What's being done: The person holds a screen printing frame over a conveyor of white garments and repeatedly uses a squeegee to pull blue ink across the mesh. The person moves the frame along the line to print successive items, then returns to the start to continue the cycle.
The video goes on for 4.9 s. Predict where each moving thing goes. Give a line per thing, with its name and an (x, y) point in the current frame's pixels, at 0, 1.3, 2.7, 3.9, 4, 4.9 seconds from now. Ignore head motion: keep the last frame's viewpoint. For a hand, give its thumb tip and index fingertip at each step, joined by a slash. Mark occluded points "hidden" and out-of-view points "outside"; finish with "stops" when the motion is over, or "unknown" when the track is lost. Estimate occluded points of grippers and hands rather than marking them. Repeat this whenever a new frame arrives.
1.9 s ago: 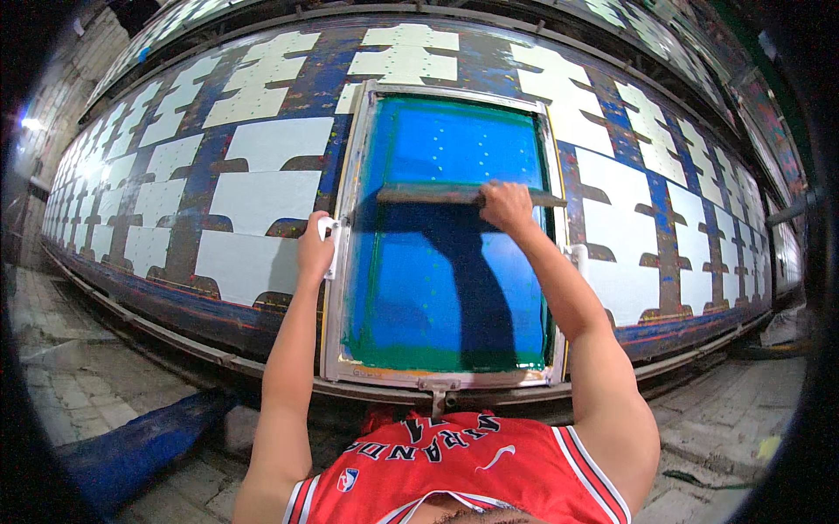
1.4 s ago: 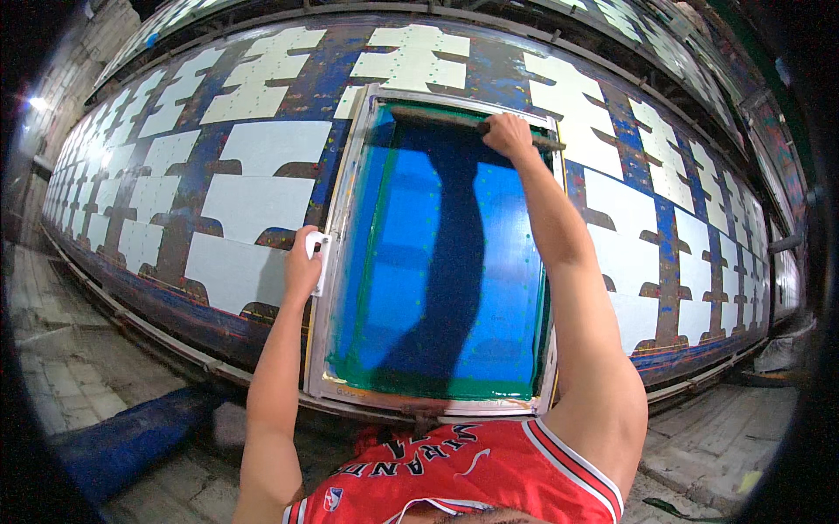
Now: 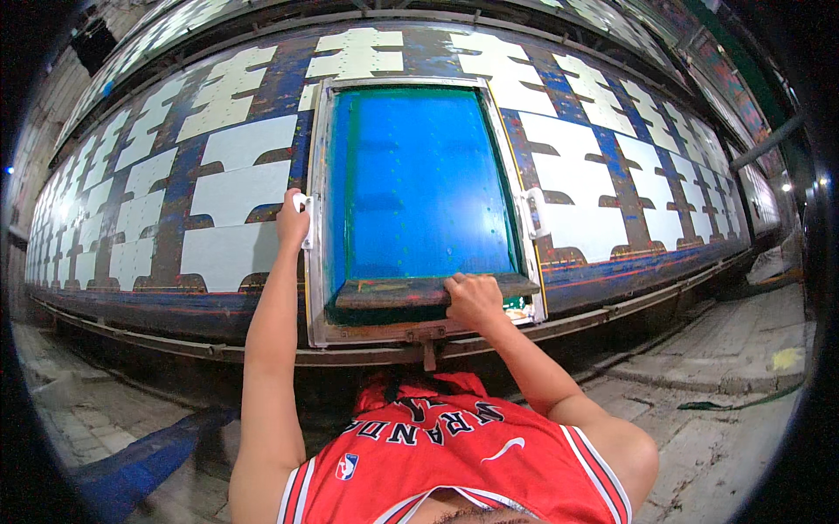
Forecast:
screen printing frame with blue mesh: (419, 196) (424, 196) (524, 175) (600, 185) (604, 182) (655, 192)
paint-stained wooden squeegee: (435, 291) (434, 325) (546, 307) (620, 291) (624, 286) (673, 267)
left hand: (302, 212)/(298, 191) (292, 213)/(282, 206) (353, 172)/(349, 165) (469, 177)/(464, 158) (478, 172)/(472, 152) (593, 194)/(588, 183)
right hand: (454, 300)/(454, 289) (538, 239)/(542, 226) (617, 218)/(616, 203) (663, 221)/(660, 212) (665, 219)/(662, 210) (692, 216)/(688, 210)

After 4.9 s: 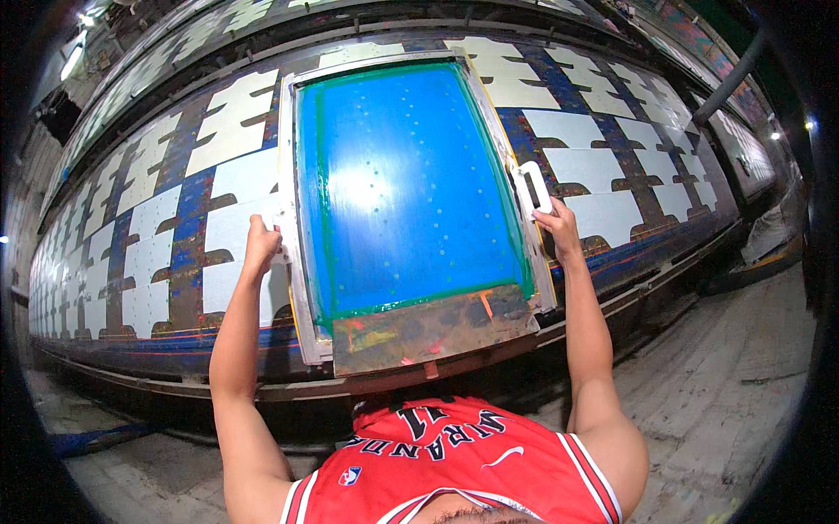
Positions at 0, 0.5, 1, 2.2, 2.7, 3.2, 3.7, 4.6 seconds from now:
screen printing frame with blue mesh: (406, 194) (419, 201) (437, 206) stops
paint-stained wooden squeegee: (434, 331) (451, 338) (465, 338) (471, 335) (472, 327) (472, 311) stops
left hand: (275, 235)/(269, 222) (292, 246)/(285, 234) (306, 246)/(298, 234) (321, 247)/(309, 236) (327, 243)/(311, 219) stops
right hand: (534, 212)/(533, 201) (545, 226)/(545, 213) (555, 223)/(556, 215) (521, 291)/(524, 263) (501, 350)/(487, 327) (486, 316)/(484, 307) (490, 314)/(477, 299) (483, 319)/(480, 309)

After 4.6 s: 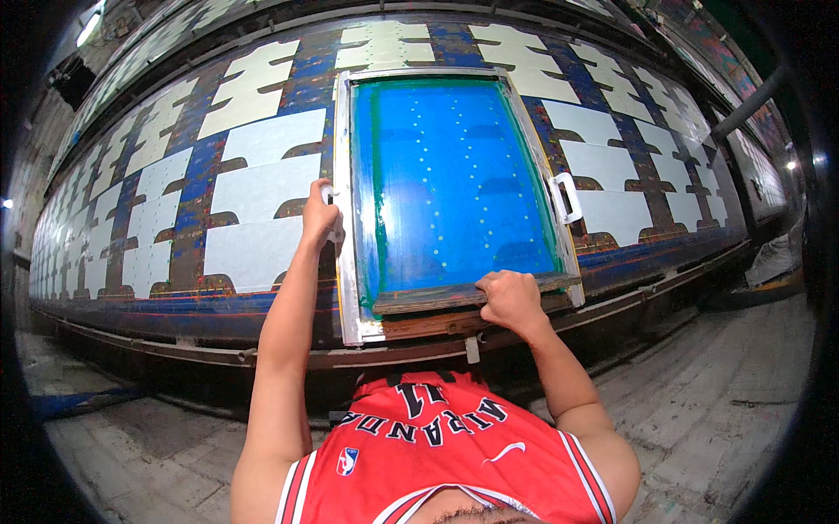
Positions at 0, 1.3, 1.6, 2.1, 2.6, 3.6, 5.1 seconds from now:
paint-stained wooden squeegee: (477, 293) (487, 303) (484, 311) (478, 306) (471, 256) (442, 104) (430, 89)
right hand: (488, 302)/(486, 291) (499, 311)/(500, 303) (493, 320)/(496, 312) (488, 319)/(492, 307) (483, 268)/(485, 260) (450, 108)/(450, 105) (439, 90)/(437, 87)

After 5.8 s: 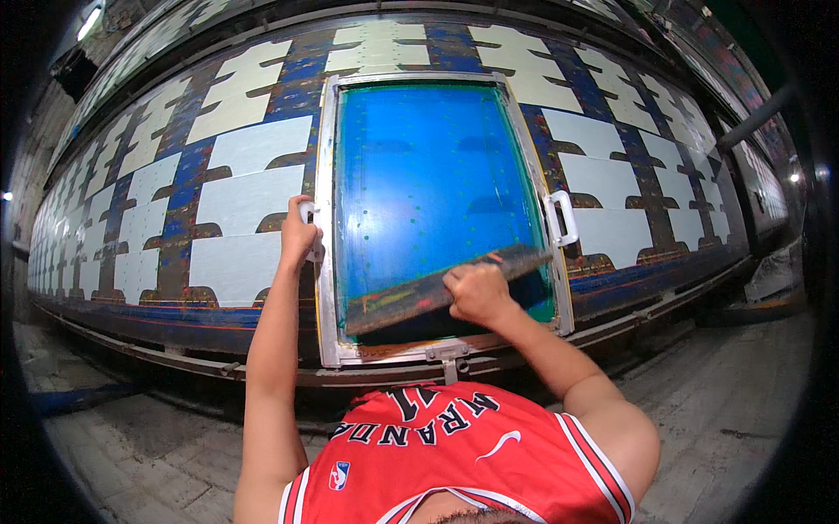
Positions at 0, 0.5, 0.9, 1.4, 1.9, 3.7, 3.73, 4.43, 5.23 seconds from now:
paint-stained wooden squeegee: (448, 288) (454, 338) (453, 307) (442, 120) (437, 85) (459, 340) stops
right hand: (454, 302)/(458, 289) (455, 355)/(459, 341) (468, 314)/(469, 305) (449, 124)/(449, 120) (443, 88)/(442, 87) (467, 352)/(466, 338) (468, 353)/(466, 339) (486, 369)/(472, 323) (567, 230)/(566, 227)

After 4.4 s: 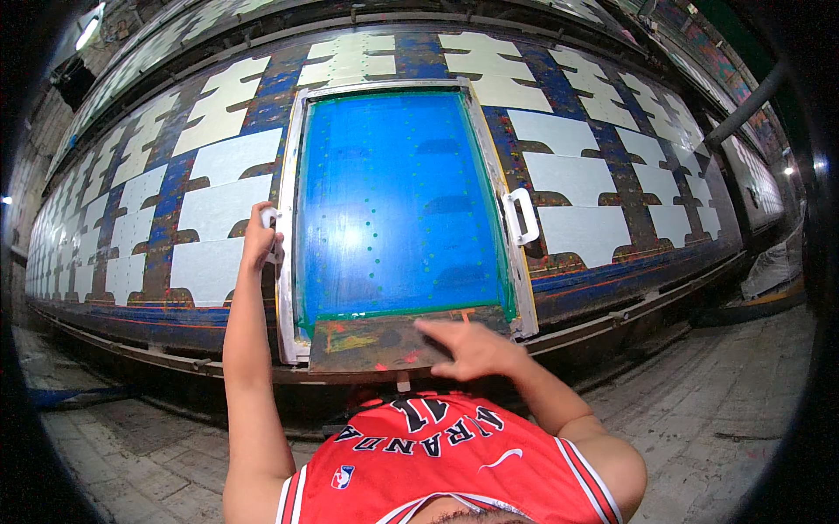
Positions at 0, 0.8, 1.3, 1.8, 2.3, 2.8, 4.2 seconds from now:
screen printing frame with blue mesh: (397, 210) (396, 208) (394, 202) (446, 163) (545, 176) (561, 170) (640, 191)
paint-stained wooden squeegee: (410, 341) (416, 340) (412, 340) (458, 321) (571, 320) (585, 309) (668, 287)
left hand: (278, 239)/(272, 207) (283, 238)/(274, 205) (271, 224)/(266, 192) (280, 169)/(278, 135) (382, 192)/(378, 167) (401, 181)/(395, 149) (559, 198)/(544, 176)
right hand: (437, 369)/(422, 323) (536, 230)/(535, 227) (540, 227)/(537, 226) (583, 206)/(583, 199) (638, 212)/(639, 203) (649, 208)/(650, 201) (685, 209)/(684, 203)

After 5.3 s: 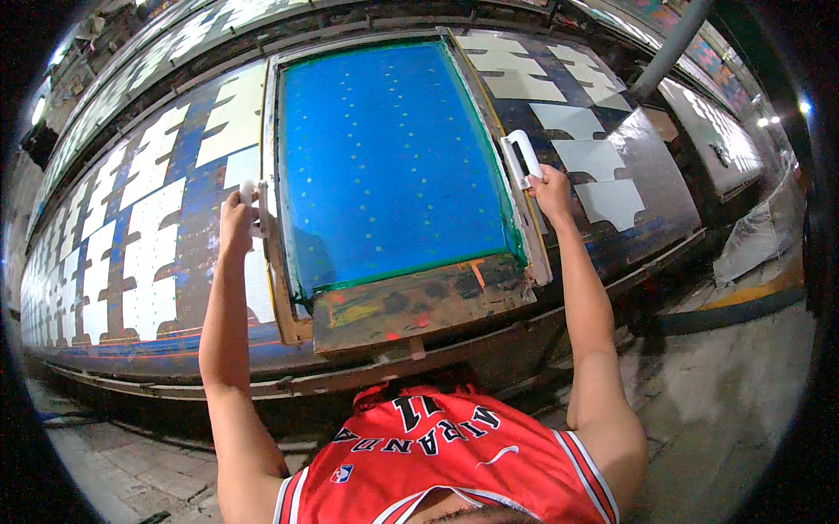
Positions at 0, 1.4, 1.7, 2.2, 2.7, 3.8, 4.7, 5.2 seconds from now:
screen printing frame with blue mesh: (389, 170) (446, 185) (447, 184) (453, 190) (460, 189) stops
paint-stained wooden squeegee: (422, 304) (486, 307) (487, 306) (489, 306) (493, 304) (506, 299) (493, 303) (494, 303)
left hand: (252, 209)/(255, 192) (323, 231)/(319, 213) (323, 232)/(320, 215) (332, 229)/(329, 217) (341, 232)/(338, 215) (350, 229)/(338, 221) stops
right hand: (528, 175)/(529, 168) (557, 202)/(558, 196) (557, 203)/(558, 197) (563, 208)/(562, 202) (567, 207)/(567, 201) (543, 269)/(541, 251) (571, 203)/(568, 194) (572, 203)/(570, 194)

